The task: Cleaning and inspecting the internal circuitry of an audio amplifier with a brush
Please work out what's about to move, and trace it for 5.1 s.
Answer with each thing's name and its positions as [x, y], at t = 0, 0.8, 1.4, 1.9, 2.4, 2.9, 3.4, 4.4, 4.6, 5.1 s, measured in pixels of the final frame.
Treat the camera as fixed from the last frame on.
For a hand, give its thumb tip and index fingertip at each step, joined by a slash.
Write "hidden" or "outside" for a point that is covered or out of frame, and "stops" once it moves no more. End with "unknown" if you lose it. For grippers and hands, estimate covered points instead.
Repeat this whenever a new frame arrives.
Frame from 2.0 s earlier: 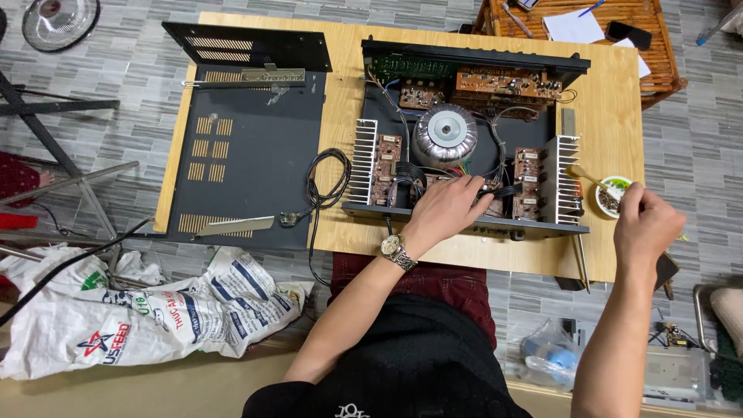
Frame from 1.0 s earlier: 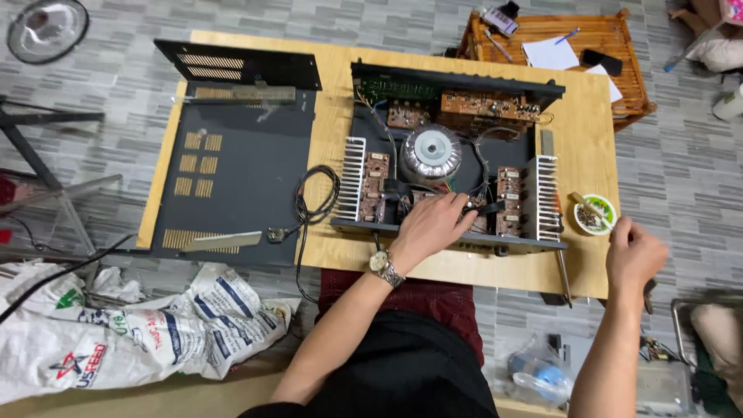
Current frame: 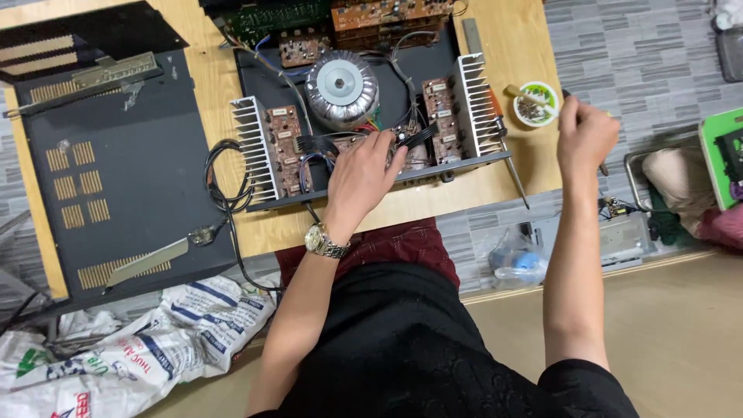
long white-handled paintbrush: [555, 113] [553, 131] [545, 149] [568, 157] [535, 147] [544, 138] [548, 141] [557, 131] [560, 134] [566, 126]
right hand: [576, 99]/[573, 131] [578, 120]/[572, 136] [560, 131]/[557, 159] [585, 143]/[584, 165] [543, 127]/[546, 142] [562, 112]/[564, 118] [569, 123]/[573, 125] [544, 129]/[582, 115] [570, 136]/[573, 131] [576, 116]/[579, 119]

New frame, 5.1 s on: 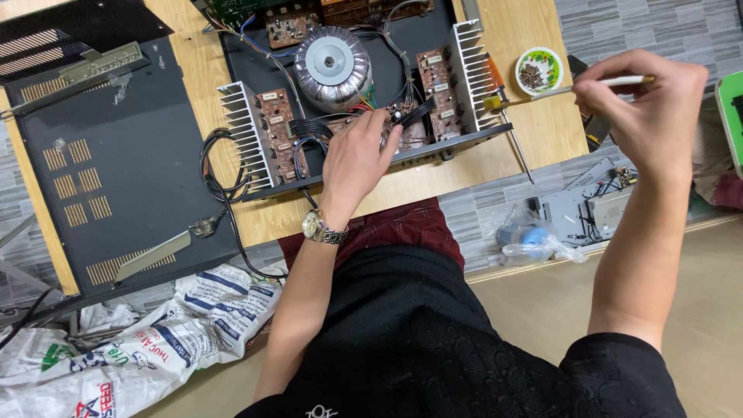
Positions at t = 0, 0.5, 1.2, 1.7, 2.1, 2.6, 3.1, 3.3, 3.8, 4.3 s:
long white-handled paintbrush: [569, 89] [543, 91] [525, 90] [531, 94] [522, 97] [527, 88] [535, 82] [526, 87] [636, 44] [544, 85]
right hand: [579, 78]/[582, 81] [539, 77]/[553, 82] [523, 75]/[533, 80] [523, 83]/[527, 88] [510, 92]/[514, 96] [534, 71]/[547, 82] [549, 76]/[561, 50] [516, 88]/[511, 97] [660, 21]/[650, 29] [536, 84]/[538, 88]

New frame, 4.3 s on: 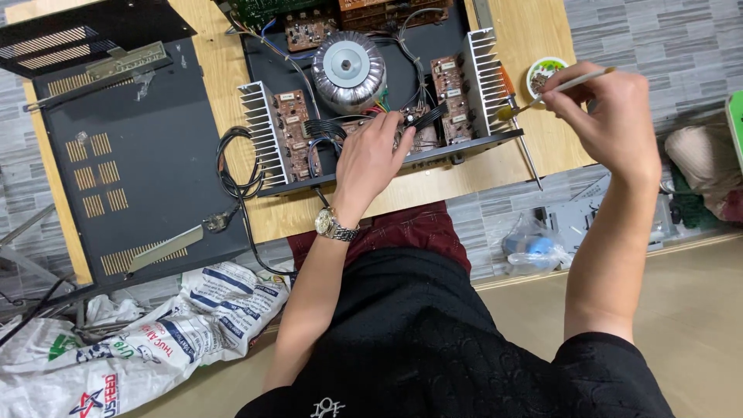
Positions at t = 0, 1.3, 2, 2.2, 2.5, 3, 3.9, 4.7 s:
long white-handled paintbrush: [554, 92] [523, 104] [517, 107] [516, 107] [516, 110] [636, 57] [519, 106] [554, 94]
right hand: [545, 91]/[548, 95] [524, 93]/[526, 99] [512, 99]/[507, 99] [511, 105]/[508, 102] [515, 100]/[508, 102] [707, 39]/[673, 45] [520, 100]/[520, 105] [592, 71]/[577, 81]

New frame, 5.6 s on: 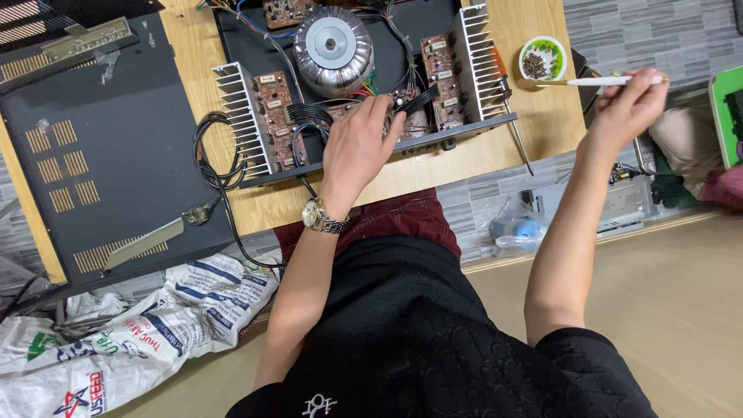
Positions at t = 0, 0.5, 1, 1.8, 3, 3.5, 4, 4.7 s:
long white-handled paintbrush: [594, 81] [579, 74] [550, 63] [515, 71] [516, 83] [600, 40] [548, 71] [594, 61]
left hand: [401, 114]/[388, 108] [401, 114]/[389, 107] [401, 114]/[390, 107] [407, 112]/[392, 109] [430, 141]/[400, 120] [422, 147]/[391, 119] [423, 143]/[391, 119] [425, 142]/[390, 124]
right hand: [652, 71]/[635, 81] [634, 56]/[611, 64] [579, 38]/[568, 51] [525, 58]/[523, 62] [512, 75]/[510, 75] [707, 24]/[669, 29] [602, 44]/[585, 58] [640, 61]/[632, 63]

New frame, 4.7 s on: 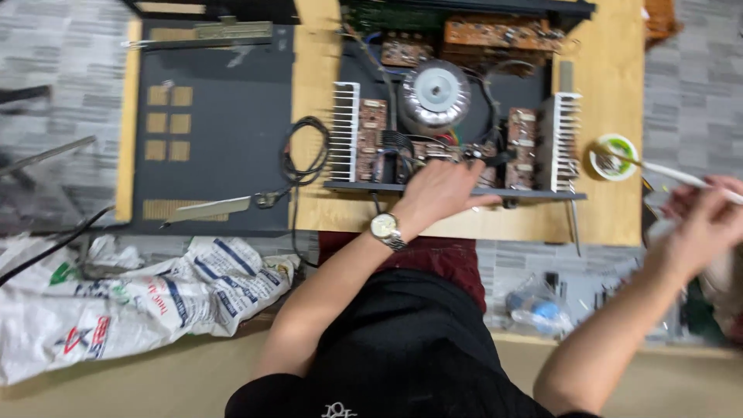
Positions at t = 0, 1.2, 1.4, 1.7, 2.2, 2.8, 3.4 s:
long white-handled paintbrush: [671, 173] [626, 172] [620, 172] [666, 177] [668, 162] [625, 146] [612, 149]

